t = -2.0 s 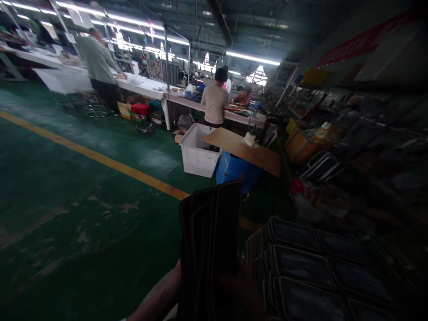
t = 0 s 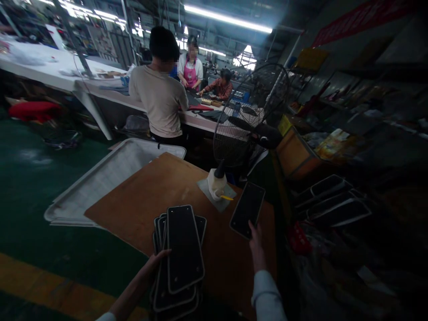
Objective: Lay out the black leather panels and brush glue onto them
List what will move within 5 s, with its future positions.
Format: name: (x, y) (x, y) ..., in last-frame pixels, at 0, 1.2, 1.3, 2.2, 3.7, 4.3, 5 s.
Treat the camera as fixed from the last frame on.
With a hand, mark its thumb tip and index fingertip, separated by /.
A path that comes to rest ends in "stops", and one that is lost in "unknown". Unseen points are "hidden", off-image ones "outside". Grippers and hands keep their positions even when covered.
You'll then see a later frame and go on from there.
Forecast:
stack of black leather panels: (179, 259) (182, 263) (186, 259) (191, 254) (185, 263) (189, 265) (176, 267)
black leather panel: (247, 210) (238, 206) stops
black leather panel: (185, 248) (195, 239) (205, 238) (259, 217) stops
black leather panel: hidden hidden hidden (188, 250) (215, 263) (252, 292) (257, 288)
left hand: (173, 249)/(175, 249) (184, 248)/(179, 241) (184, 248)/(179, 242) (188, 248)/(181, 245) (185, 254)/(183, 249) (182, 257)/(180, 250) (183, 262)/(181, 254)
right hand: (250, 221)/(251, 219) (208, 244)/(213, 245) (215, 244)/(218, 246) (267, 220)/(267, 226) (225, 269)/(227, 272) (264, 301)/(265, 310) (201, 281)/(208, 280)

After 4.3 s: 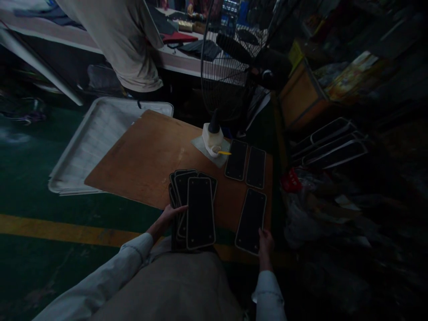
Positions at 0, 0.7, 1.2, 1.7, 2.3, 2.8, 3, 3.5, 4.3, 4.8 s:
stack of black leather panels: (195, 211) (184, 214) (184, 213) (190, 212) (177, 210) (164, 198) (159, 194) (153, 193) (138, 189) (123, 189)
black leather panel: (201, 211) (201, 214) (207, 214) (230, 213) (233, 209) stops
black leather panel: hidden hidden (187, 220) (194, 209) (194, 209) (207, 202) (207, 201) (211, 197) stops
black leather panel: hidden hidden hidden hidden hidden (170, 198) (170, 196) (169, 194) (184, 191) (188, 189)
left hand: (187, 206)/(186, 202) (189, 210)/(187, 204) (187, 211)/(185, 205) (184, 210)/(182, 205) (180, 209)/(178, 206) (156, 193)/(159, 191) (152, 189)/(156, 188) (147, 195)/(153, 192) (127, 189)/(130, 186) (121, 179)/(128, 183)
right hand: (260, 226)/(261, 231) (207, 221)/(214, 219) (221, 219)/(223, 223) (241, 219)/(244, 225) (202, 210)/(206, 210) (212, 200)/(215, 201) (202, 199)/(208, 197) (167, 200)/(176, 199) (178, 193)/(185, 187) (139, 185)/(146, 183)

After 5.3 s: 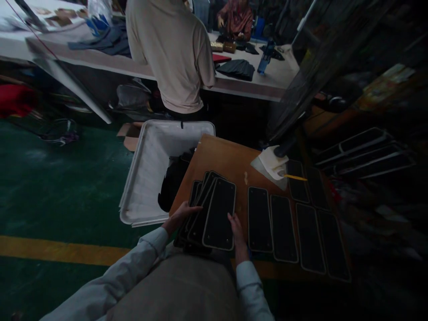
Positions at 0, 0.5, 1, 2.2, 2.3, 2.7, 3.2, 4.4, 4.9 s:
stack of black leather panels: (199, 214) (193, 207) (180, 200) (162, 202) (165, 198) (168, 194) (170, 190) (211, 189) (196, 188)
black leather panel: (219, 214) (228, 207) (232, 184) stops
black leather panel: hidden (199, 208) (207, 206) (210, 210) stops
black leather panel: hidden hidden (186, 196) (185, 191) (191, 185) (209, 155) (209, 152) stops
black leather panel: hidden hidden hidden hidden (169, 196) (169, 198) (170, 193) (222, 179) (235, 155)
black leather panel: hidden hidden hidden hidden hidden hidden hidden (210, 184) (196, 187)
left hand: (203, 209)/(201, 206) (188, 204)/(187, 202) (177, 198)/(178, 198) (163, 192)/(167, 194) (163, 191)/(167, 193) (162, 191)/(163, 195) (161, 188)/(160, 189) (211, 177)/(212, 178) (192, 180)/(190, 183)
right hand: (231, 214)/(229, 212) (235, 208)/(240, 208) (211, 202)/(215, 207) (188, 186)/(192, 186) (196, 176)/(201, 177) (210, 145)/(212, 148) (210, 151)/(213, 153) (237, 171)/(238, 175) (244, 150)/(246, 154)

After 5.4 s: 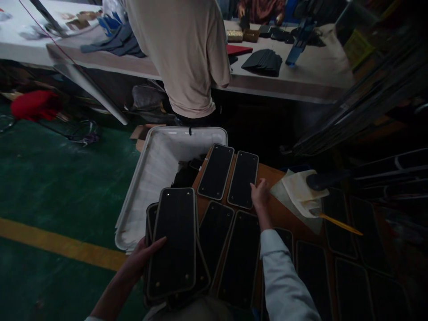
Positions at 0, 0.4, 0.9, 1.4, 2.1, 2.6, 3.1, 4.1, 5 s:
stack of black leather panels: (174, 243) (156, 248) (155, 254) (145, 265) (113, 266) (98, 270) (151, 292) outside (302, 312)
black leather panel: (214, 236) (211, 246) (211, 250) (208, 262) stops
black leather panel: (174, 241) (157, 245) (158, 250) (160, 250) (179, 241) (175, 242) (177, 245) (180, 250) (180, 250)
left hand: (167, 239)/(166, 234) (149, 248)/(150, 239) (147, 251)/(154, 242) (144, 261)/(156, 244) (108, 255)/(116, 246) (86, 259)/(98, 247) (144, 286)/(160, 261) (269, 319)/(266, 283) (283, 309)/(274, 283)
right hand: (246, 185)/(251, 181) (206, 259)/(202, 241) (212, 261)/(205, 245) (172, 250)/(185, 241) (187, 235)/(188, 239) (181, 247)/(190, 240) (159, 293)/(184, 268) outside outside

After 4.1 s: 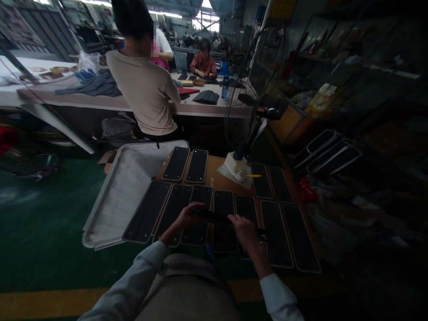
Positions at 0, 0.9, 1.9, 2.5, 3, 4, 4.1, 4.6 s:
stack of black leather panels: (219, 219) (230, 220) (218, 221) (187, 220) (186, 222) (187, 219) stops
left hand: (204, 219)/(204, 206) (217, 219)/(214, 211) (216, 212)/(215, 212) (186, 215)/(185, 219) (185, 216)/(183, 219) (186, 212)/(185, 216) (187, 212)/(186, 215) (189, 212)/(189, 215)
right hand: (235, 224)/(228, 218) (254, 231)/(253, 226) (235, 220)/(233, 221) (250, 169)/(250, 172) (246, 177)/(243, 174) (254, 170)/(255, 172) (255, 171)/(256, 172) (260, 177)/(260, 179)

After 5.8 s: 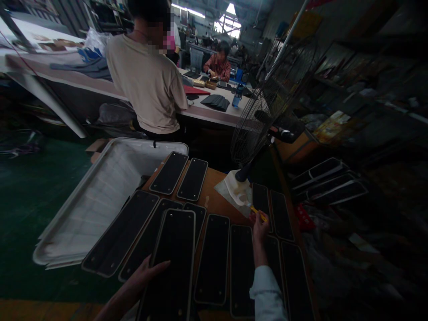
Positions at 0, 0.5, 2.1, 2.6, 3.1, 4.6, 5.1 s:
stack of black leather panels: (172, 266) (173, 267) outside hidden hidden hidden hidden
yellow-handled glue brush: (256, 211) (246, 209) hidden hidden hidden hidden hidden
left hand: (172, 258)/(172, 255) (173, 261)/(173, 257) outside unknown
right hand: (258, 211)/(259, 210) (248, 216)/(243, 208) unknown

